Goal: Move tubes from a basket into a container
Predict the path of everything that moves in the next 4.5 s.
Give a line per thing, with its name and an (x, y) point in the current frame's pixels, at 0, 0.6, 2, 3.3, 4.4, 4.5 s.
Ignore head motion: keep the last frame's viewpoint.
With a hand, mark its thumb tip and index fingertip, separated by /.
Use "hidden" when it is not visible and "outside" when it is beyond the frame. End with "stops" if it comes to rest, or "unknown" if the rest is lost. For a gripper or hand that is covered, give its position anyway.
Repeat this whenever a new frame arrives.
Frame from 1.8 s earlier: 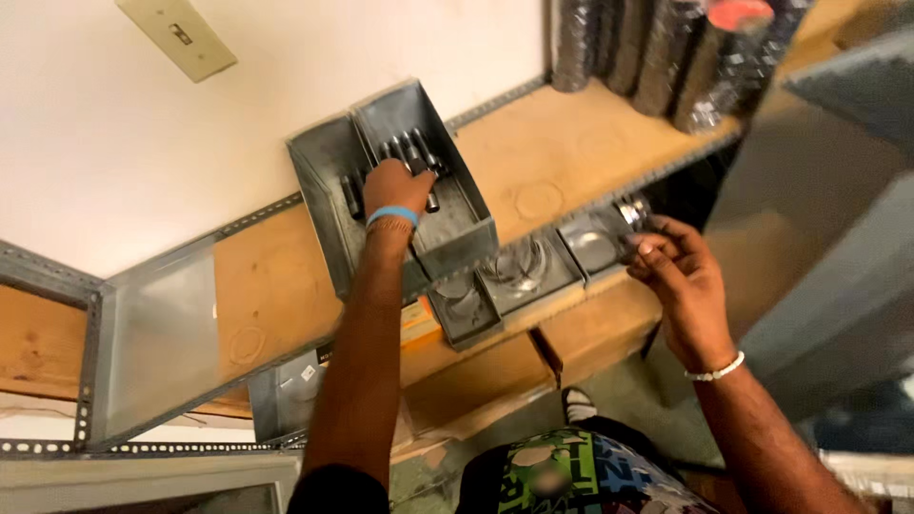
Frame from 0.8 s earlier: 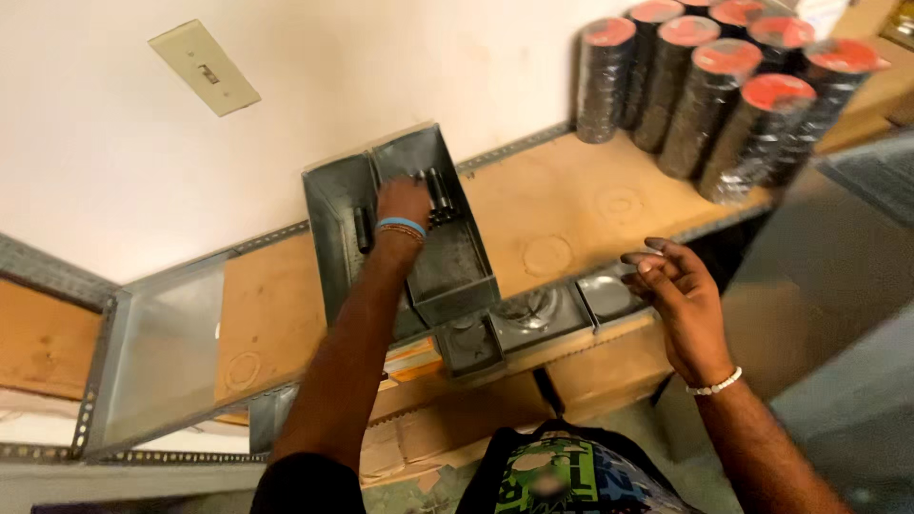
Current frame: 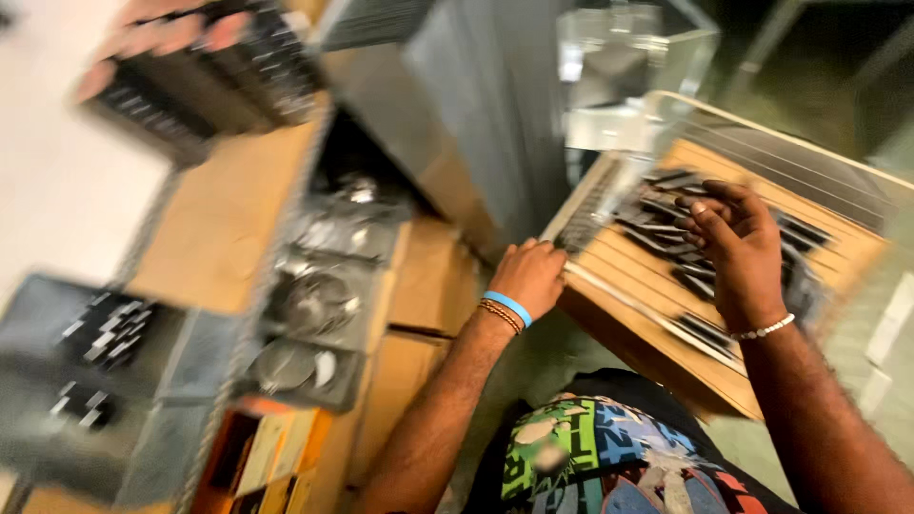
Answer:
left hand: (558, 276)/(553, 273) (685, 358)/(680, 343) (335, 341)/(329, 361) (96, 427)/(105, 429) (632, 320)/(622, 304) (658, 329)/(649, 314)
right hand: (698, 209)/(706, 188) outside (523, 219)/(520, 200) (281, 199)/(274, 193) (705, 283)/(712, 260) (749, 292)/(757, 270)

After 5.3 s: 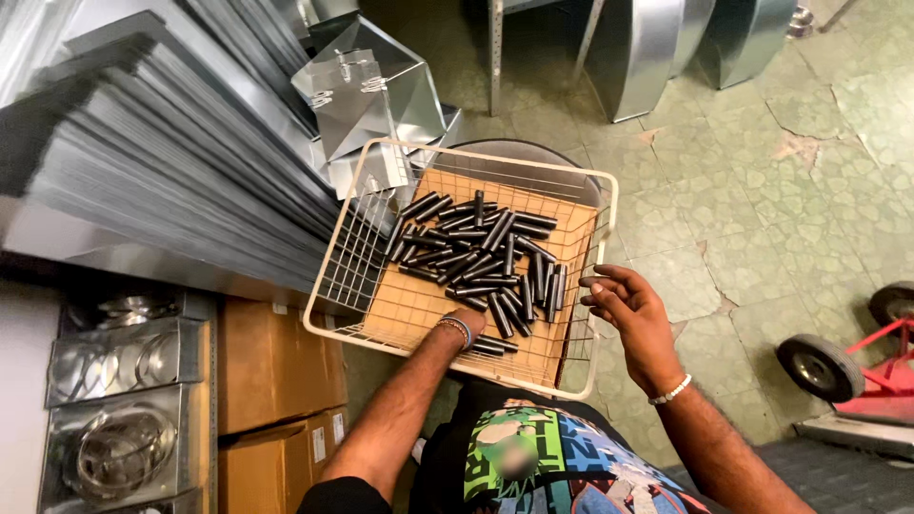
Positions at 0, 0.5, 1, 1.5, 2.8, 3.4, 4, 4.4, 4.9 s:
black metal tube: (496, 343) (431, 307) (76, 487) outside hidden hidden hidden hidden hidden
black metal tube: (484, 351) (484, 351) (484, 351) (484, 351) (484, 351) (484, 351) (484, 351) (494, 348) (425, 311)
left hand: (497, 329)/(497, 322) (425, 317)/(419, 312) (133, 459)/(136, 467) outside outside (384, 381)/(373, 356) (500, 322)/(501, 320) (489, 355)/(490, 340) (447, 321)/(439, 316)
right hand: (595, 289)/(597, 268) (470, 270)/(471, 247) (223, 327)/(221, 301) outside (115, 352)/(123, 329) (426, 311)/(438, 291) (577, 305)/(581, 287) (613, 312)/(616, 296) (499, 290)/(502, 269)

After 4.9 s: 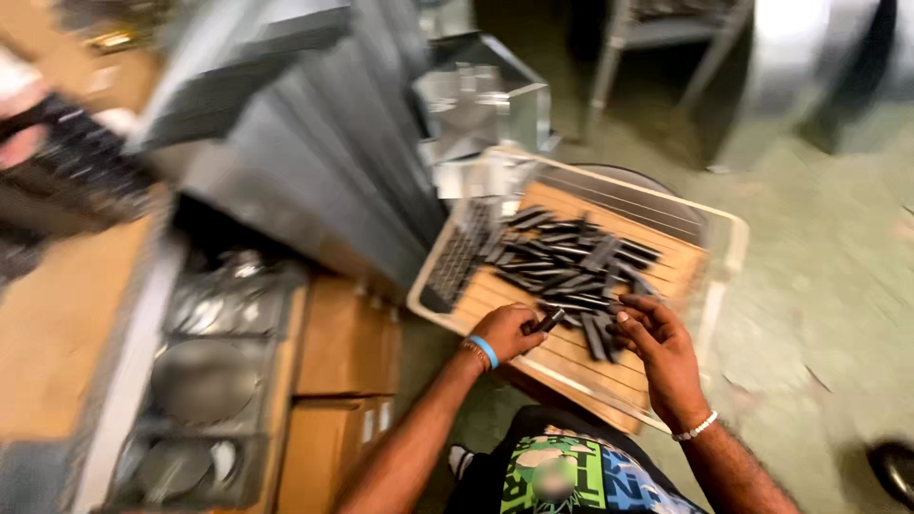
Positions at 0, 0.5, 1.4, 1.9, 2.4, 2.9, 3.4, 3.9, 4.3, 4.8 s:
black metal tube: (547, 323) (224, 429) outside outside hidden hidden hidden hidden hidden hidden
black metal tube: hidden hidden hidden hidden hidden hidden hidden hidden (527, 305) (348, 378)
left hand: (545, 338)/(535, 331) (265, 404)/(264, 426) outside outside outside (284, 342)/(283, 355) (523, 341)/(521, 327) (546, 314)/(544, 313) (530, 323)/(523, 317) (353, 391)/(361, 380)
right hand: (621, 318)/(623, 298) (380, 331)/(377, 313) (145, 322)/(147, 318) (146, 321)/(147, 319) (239, 311)/(236, 303) (417, 293)/(419, 276) (658, 347)/(661, 328) (777, 371)/(775, 353) (705, 330)/(701, 312) (475, 297)/(469, 279)

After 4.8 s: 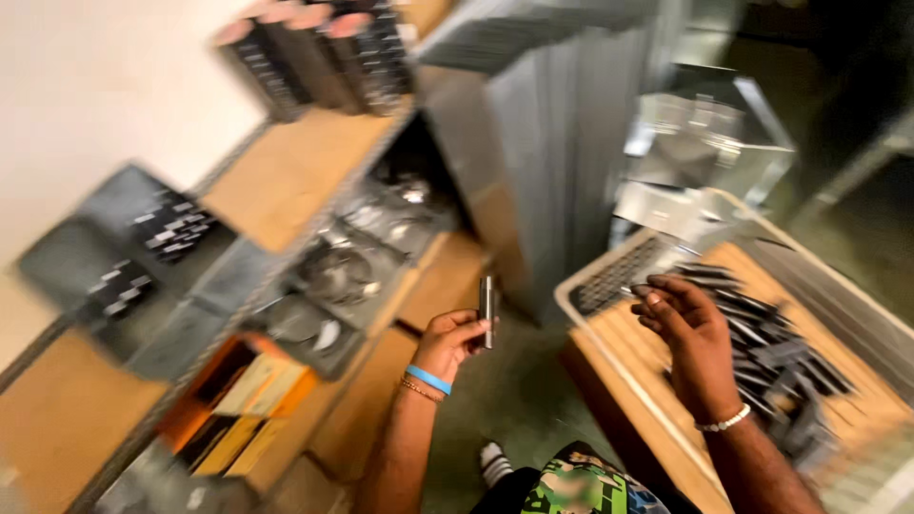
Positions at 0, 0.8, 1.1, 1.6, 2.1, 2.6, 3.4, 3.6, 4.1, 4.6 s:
black metal tube: (487, 311) (180, 231) hidden hidden hidden hidden hidden hidden hidden hidden
black metal tube: (677, 385) (677, 385) (677, 385) (677, 385) (677, 385) (677, 385) (660, 379) (613, 331) (313, 333) (111, 271)
left hand: (488, 324)/(495, 320) (188, 218)/(155, 237) (179, 227)/(174, 235) (190, 199)/(193, 196) (460, 258)/(456, 252) (623, 367)/(635, 347) (642, 374)/(653, 370) (611, 348)/(596, 337) (321, 332)/(318, 332) (135, 267)/(106, 289)
right hand: (653, 301)/(651, 283) (428, 202)/(425, 196) (399, 171)/(394, 166) (412, 176)/(409, 170) (566, 275)/(569, 262) (773, 415)/(787, 401) (878, 456)/(875, 436) (768, 383)/(769, 364) (496, 294)/(494, 277) (366, 228)/(363, 220)

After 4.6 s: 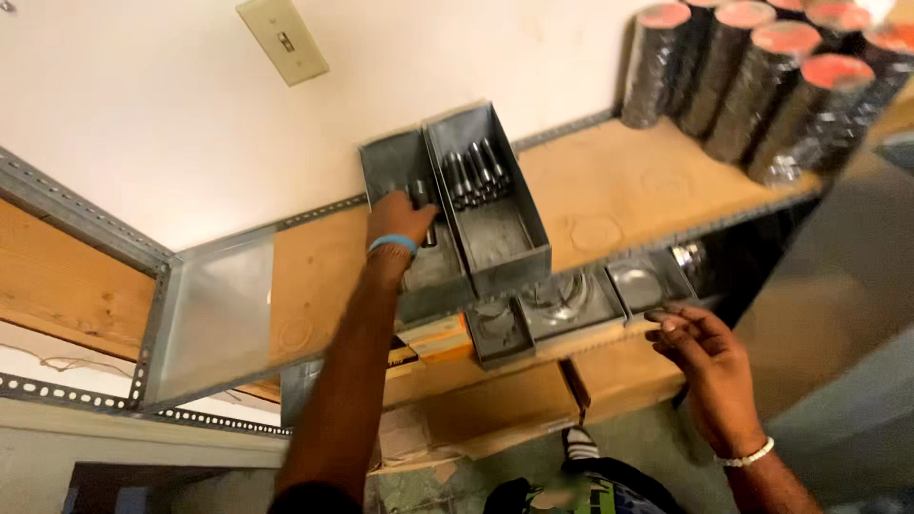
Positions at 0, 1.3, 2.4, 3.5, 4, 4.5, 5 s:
black metal tube: hidden hidden hidden (541, 397) (463, 201) hidden hidden
left hand: (432, 208)/(408, 219) (753, 490)/(740, 456) outside (553, 389)/(537, 395) (467, 181)/(448, 197) (458, 168)/(448, 182) (523, 240)/(525, 242)
right hand: (669, 327)/(664, 309) outside outside outside (675, 361)/(666, 348) (689, 296)/(681, 284) (713, 355)/(710, 339)

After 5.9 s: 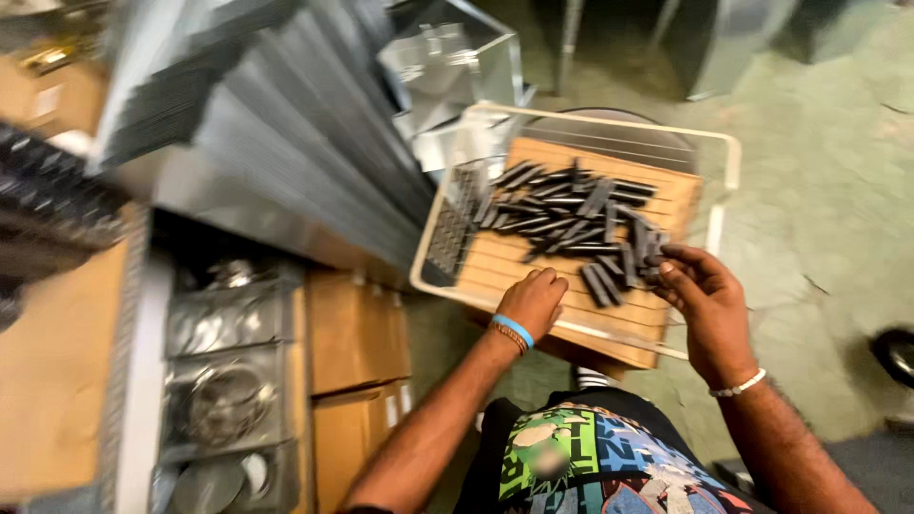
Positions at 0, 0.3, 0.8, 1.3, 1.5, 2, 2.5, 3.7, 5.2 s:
black metal tube: (593, 286) (593, 286) (580, 301) (458, 344) (339, 441) outside hidden hidden hidden
black metal tube: (606, 284) (606, 284) (606, 284) hidden hidden hidden hidden hidden (537, 280)
left hand: (557, 305)/(558, 294) (594, 289)/(594, 290) (572, 293)/(570, 295) (471, 332)/(454, 348) (368, 406)/(360, 422) outside outside (412, 325)/(405, 319) (530, 295)/(521, 294)
right hand: (664, 270)/(666, 250) (746, 275)/(744, 257) (775, 247)/(771, 230) (553, 261)/(543, 245) (454, 296)/(444, 277) (285, 346)/(279, 338) (178, 343)/(174, 339) (539, 269)/(540, 254) (636, 245)/(630, 228)

